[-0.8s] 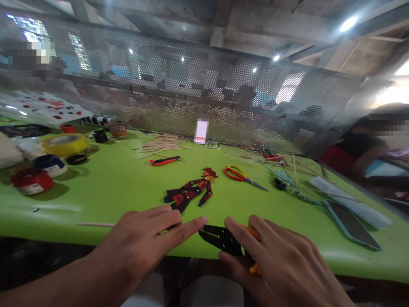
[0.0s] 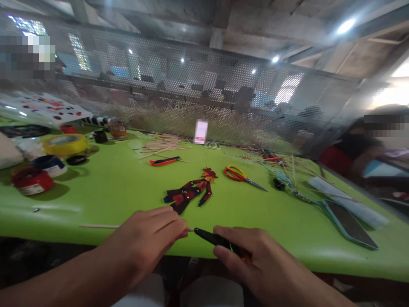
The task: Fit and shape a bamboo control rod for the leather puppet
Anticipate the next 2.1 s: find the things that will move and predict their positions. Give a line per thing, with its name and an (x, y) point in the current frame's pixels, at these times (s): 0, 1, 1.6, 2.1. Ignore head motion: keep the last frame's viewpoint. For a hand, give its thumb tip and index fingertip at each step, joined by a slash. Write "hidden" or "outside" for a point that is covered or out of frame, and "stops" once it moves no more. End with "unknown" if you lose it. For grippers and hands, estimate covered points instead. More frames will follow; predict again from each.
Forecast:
thin bamboo rod: (112, 227) (107, 229) (101, 229) (101, 237)
black wire stripper pliers with orange handles: (227, 244) (226, 243) (225, 235) (224, 240)
left hand: (179, 233)/(185, 240) (173, 233)/(172, 251) (181, 224)/(179, 231) (179, 231)/(174, 247)
right hand: (214, 245)/(209, 240) (216, 247)/(212, 228) (214, 234)/(210, 250) (215, 245)/(209, 234)

